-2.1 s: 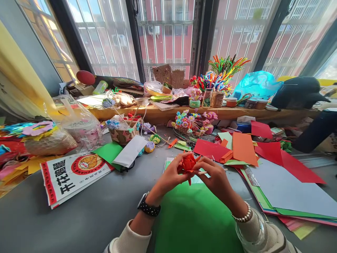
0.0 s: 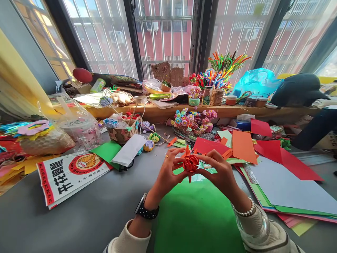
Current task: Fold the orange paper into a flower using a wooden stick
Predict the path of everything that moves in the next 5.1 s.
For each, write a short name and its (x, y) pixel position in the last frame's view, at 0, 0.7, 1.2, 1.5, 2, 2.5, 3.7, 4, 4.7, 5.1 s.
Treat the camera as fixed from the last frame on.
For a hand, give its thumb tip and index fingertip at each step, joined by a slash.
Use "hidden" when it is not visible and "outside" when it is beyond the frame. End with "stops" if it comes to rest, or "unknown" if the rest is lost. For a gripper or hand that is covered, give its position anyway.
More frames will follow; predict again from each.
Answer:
wooden stick: (203, 166) (204, 169) (204, 167) (204, 160) (209, 163) (215, 166) (213, 161) (214, 165) (214, 169) (212, 171)
left hand: (192, 173)/(186, 150) (192, 177)/(192, 160) (194, 175)/(192, 154) (192, 171)/(190, 155) (188, 171)/(194, 167) (170, 151)/(189, 178) (191, 166)/(188, 153) (189, 165)/(183, 150) (188, 164)/(188, 161) (201, 176)/(196, 163)
right hand: (197, 169)/(195, 156) (196, 170)/(193, 160) (196, 168)/(194, 158) (197, 165)/(199, 150) (202, 165)/(202, 163) (203, 161)/(205, 165) (204, 160)/(202, 153) (202, 162)/(203, 160) (201, 162)/(203, 163) (201, 160)/(204, 164)

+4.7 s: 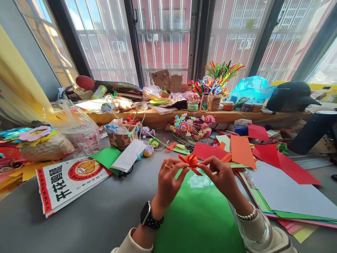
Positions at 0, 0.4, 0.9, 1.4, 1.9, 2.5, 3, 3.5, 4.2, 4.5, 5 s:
orange paper flower: (190, 162) (191, 164) (192, 172) (192, 168) (198, 189) (196, 192) (196, 189) (195, 185) (197, 186) (196, 190) (199, 194)
wooden stick: (213, 173) (211, 174) (207, 177) (206, 177) (207, 173) (206, 179) (212, 181) (213, 179) (215, 179) (214, 179) (212, 180)
left hand: (187, 168)/(188, 165) (200, 180)/(195, 166) (194, 174)/(195, 167) (191, 171)/(192, 169) (194, 178)/(191, 177) (197, 184)/(193, 179) (196, 183)/(193, 179) (195, 182)/(193, 181) (196, 184)/(194, 182) (198, 186)/(195, 183) (198, 185)/(194, 179)
right hand: (200, 165)/(202, 167) (200, 164)/(203, 168) (198, 166)/(197, 168) (195, 167)/(194, 168) (196, 173)/(194, 170) (195, 180)/(199, 179) (196, 178)/(198, 179) (195, 178)/(198, 177) (197, 180)/(199, 178) (197, 182)/(199, 182) (199, 181)/(201, 180)

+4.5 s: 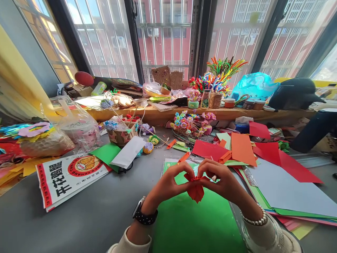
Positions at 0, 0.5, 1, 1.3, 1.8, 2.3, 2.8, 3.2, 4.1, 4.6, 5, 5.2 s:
orange paper flower: (195, 188) (198, 193) (197, 189) (197, 183) (198, 184) (194, 185) (195, 185) (195, 186) (195, 185) (195, 182) stops
wooden stick: (214, 178) (212, 178) (209, 178) (208, 175) (210, 177) (208, 178) (206, 178) (206, 177) (202, 173) (203, 173) (203, 174) (203, 171)
left hand: (197, 184)/(194, 181) (197, 183)/(193, 177) (196, 180)/(193, 175) (194, 174)/(191, 172) (194, 178)/(192, 174) (194, 178)/(193, 173) (194, 177)/(192, 172) (195, 178)/(192, 174) (193, 176)/(192, 174) (191, 175)/(192, 172) stops
right hand: (196, 181)/(199, 180) (199, 180)/(201, 178) (199, 181)/(199, 176) (201, 178)/(198, 173) (200, 180)/(198, 174) (202, 181)/(197, 175) (196, 179)/(197, 174) (199, 179)/(197, 175) (199, 177)/(199, 178) (197, 175)/(196, 176) (197, 175)/(196, 176) (197, 172)/(195, 172)

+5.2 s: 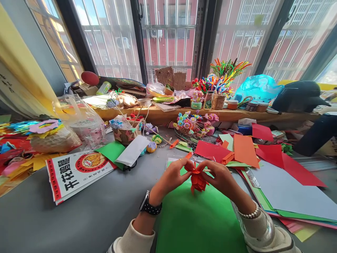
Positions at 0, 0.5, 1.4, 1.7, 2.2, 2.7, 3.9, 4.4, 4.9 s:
orange paper flower: (198, 180) (198, 178) (195, 176) (194, 176) (194, 175) (193, 176) (189, 175) stops
wooden stick: (206, 170) (207, 172) (206, 174) (213, 171) (215, 170) (216, 171) (215, 175) (218, 175) (215, 174)
left hand: (193, 172)/(194, 170) (192, 170)/(195, 167) (191, 168)/(192, 170) (191, 167)/(192, 170) (191, 167)/(192, 170) (190, 166)/(192, 162) (191, 160)/(189, 162) (192, 160)/(191, 165) (192, 160)/(193, 161)
right hand: (200, 171)/(198, 171) (200, 171)/(198, 171) (198, 170)/(196, 170) (196, 171)/(196, 171) (197, 171)/(196, 170) (198, 171)/(195, 169) (195, 175)/(191, 172) (198, 173)/(193, 169) (197, 172)/(191, 168)

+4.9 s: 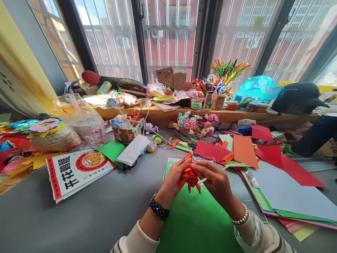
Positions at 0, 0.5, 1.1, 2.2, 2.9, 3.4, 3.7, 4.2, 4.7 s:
orange paper flower: (190, 176) (188, 176) (187, 174) (186, 175) (186, 179) (187, 157) (188, 152) (183, 155) (185, 157)
wooden stick: (215, 174) (214, 176) (213, 176) (213, 177) (211, 171) (205, 164) (207, 175) (207, 174) (220, 163)
left hand: (192, 160)/(193, 161) (191, 160)/(187, 158) (187, 157)/(183, 155) (188, 158)/(183, 155) (194, 166)/(195, 162) (175, 149)/(177, 152) (193, 163)/(183, 148) (192, 162)/(181, 149) (192, 166)/(184, 149)
right hand: (197, 172)/(191, 167) (197, 174)/(190, 170) (197, 172)/(189, 167) (195, 175)/(190, 170) (200, 169)/(192, 163) (205, 165)/(205, 167) (201, 166)/(202, 170) (193, 171)/(192, 172) (209, 162)/(203, 149)

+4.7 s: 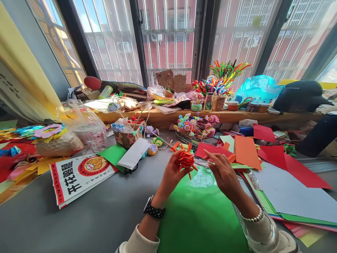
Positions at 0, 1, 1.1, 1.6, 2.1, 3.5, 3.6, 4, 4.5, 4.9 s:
orange paper flower: (186, 160) (188, 162) (189, 163) (191, 166) (190, 165) (196, 164) (196, 164) (196, 164) (195, 172) (193, 168)
wooden stick: (221, 165) (214, 174) (215, 173) (215, 175) (214, 176) (219, 172) (219, 173) (219, 172) (215, 173) (213, 171)
left hand: (193, 169)/(184, 152) (194, 170)/(188, 155) (195, 171)/(189, 156) (199, 174)/(193, 159) (199, 174)/(193, 159) (196, 173)/(197, 170) (196, 172)/(197, 169) (197, 173)/(198, 171) (193, 171)/(195, 171) (197, 173)/(183, 152)
right hand: (210, 165)/(204, 151) (202, 172)/(197, 166) (201, 173)/(198, 173) (198, 173)/(194, 166) (199, 174)/(192, 169) (199, 169)/(201, 174) (199, 170)/(201, 173) (199, 170)/(201, 174) (199, 172)/(196, 172) (201, 169)/(198, 170)

